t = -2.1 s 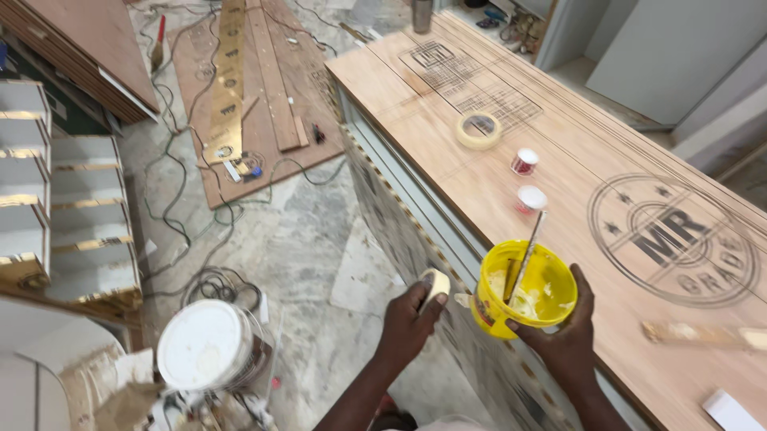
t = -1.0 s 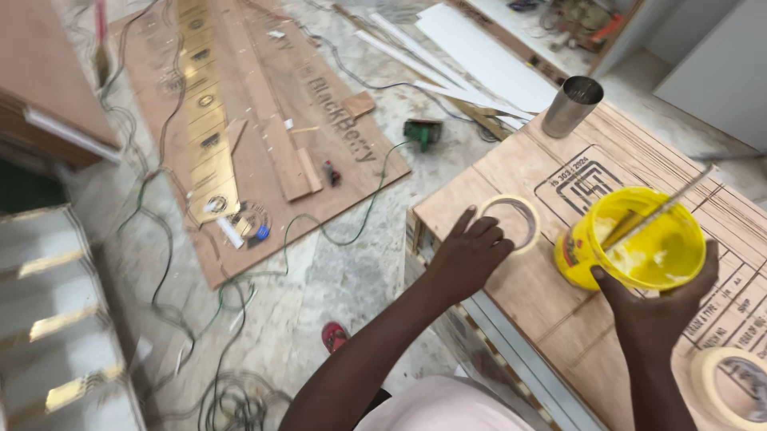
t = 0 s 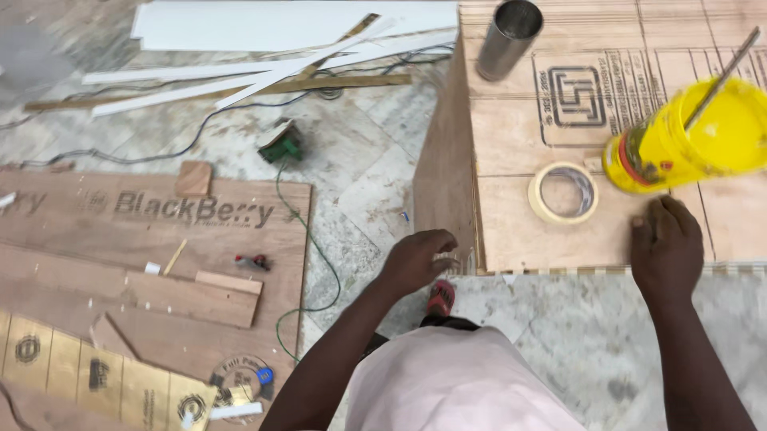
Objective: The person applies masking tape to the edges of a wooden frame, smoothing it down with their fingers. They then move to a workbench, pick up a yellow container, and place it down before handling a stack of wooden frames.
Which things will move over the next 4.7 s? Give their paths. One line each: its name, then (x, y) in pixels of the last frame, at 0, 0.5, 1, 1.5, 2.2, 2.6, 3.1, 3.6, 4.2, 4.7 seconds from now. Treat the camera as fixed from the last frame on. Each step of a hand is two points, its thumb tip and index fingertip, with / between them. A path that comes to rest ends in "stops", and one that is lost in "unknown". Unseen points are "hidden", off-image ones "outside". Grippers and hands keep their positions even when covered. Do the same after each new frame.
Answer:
small white laminate piece: hidden (498, 318) (489, 278) hidden hidden hidden (487, 285) hidden hidden hidden
left hand: (456, 264)/(451, 246) (459, 258)/(463, 231) (468, 265)/(473, 230) (468, 263)/(471, 227) (441, 253)/(448, 240) (458, 284)/(467, 266) (471, 275)/(461, 260) (454, 210)/(460, 192) (455, 162)/(456, 141) (439, 27)/(445, 16)
right hand: (642, 222)/(654, 212) (501, 318)/(506, 321) (476, 277)/(494, 274) (483, 273)/(487, 278) (462, 300)/(492, 279) (454, 299)/(481, 275) (493, 292)/(499, 279) (489, 266)/(489, 246) (468, 220)/(474, 197) (502, 250)/(513, 240)

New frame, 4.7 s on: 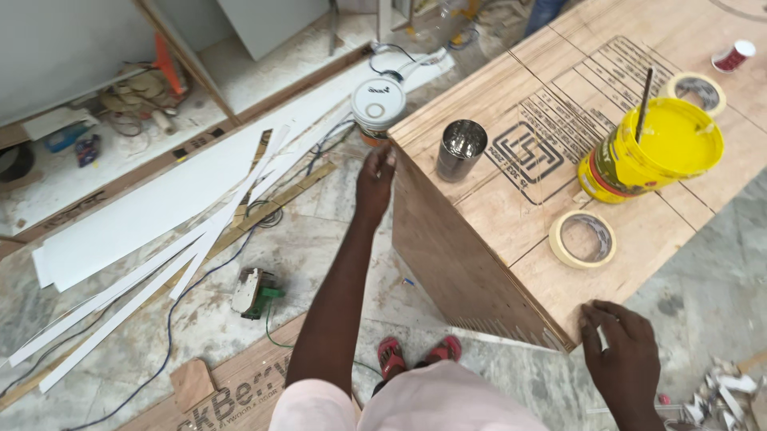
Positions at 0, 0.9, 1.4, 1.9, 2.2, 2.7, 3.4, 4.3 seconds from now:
long plywood sheet stamped MR Grade: (599, 144) (599, 144) (599, 144) (599, 144) (599, 144) (680, 56) (672, 62) (627, 83)
left hand: (391, 157)/(388, 143) (391, 155)/(399, 151) (393, 141)/(403, 123) (397, 139)/(412, 126) (420, 116)/(426, 114) (417, 121)/(411, 130) (415, 127)/(406, 141) (436, 91)/(415, 107)
right hand: (584, 319)/(588, 306) (495, 213)/(499, 213) (487, 208)/(494, 200) (488, 207)/(495, 197) (540, 234)/(549, 227) (628, 294)/(631, 297) (629, 285)/(613, 288) (631, 245)/(618, 254)

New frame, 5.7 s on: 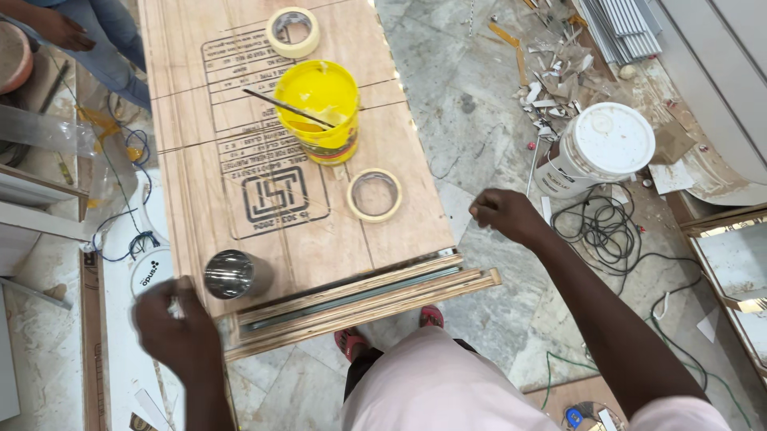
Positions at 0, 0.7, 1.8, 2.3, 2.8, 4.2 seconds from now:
left hand: (193, 285)/(189, 292) (487, 292)/(483, 267) (510, 283)/(488, 262) (512, 281)/(480, 260) (501, 272)/(488, 269) (501, 269)/(463, 289)
right hand: (474, 210)/(477, 216) (506, 296)/(495, 276) (492, 268)/(484, 267) (496, 269)/(480, 266) (497, 267)/(481, 270) (498, 261)/(483, 265)

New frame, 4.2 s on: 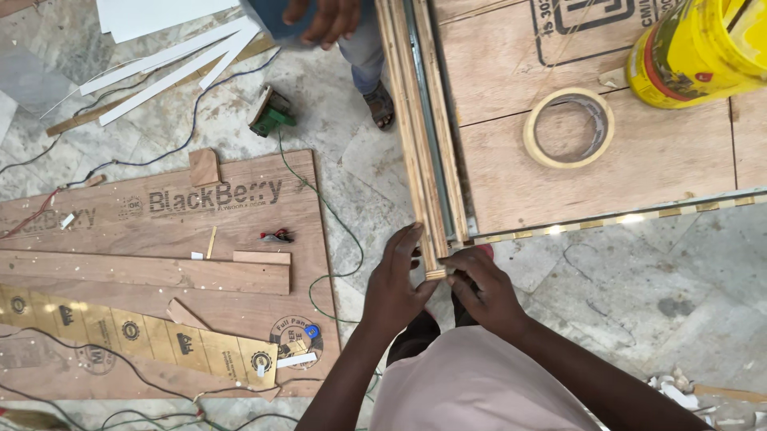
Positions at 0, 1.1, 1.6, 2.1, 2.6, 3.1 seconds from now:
left hand: (439, 280)/(419, 228) (439, 296)/(417, 248) (381, 288)/(383, 293) (374, 301)/(374, 299) (371, 306)/(371, 311) (395, 293)/(393, 264)
right hand: (451, 280)/(447, 261) (446, 273)/(460, 260) (476, 284)/(487, 291) (470, 298)/(477, 302) (471, 298)/(481, 300) (469, 264)/(452, 239)

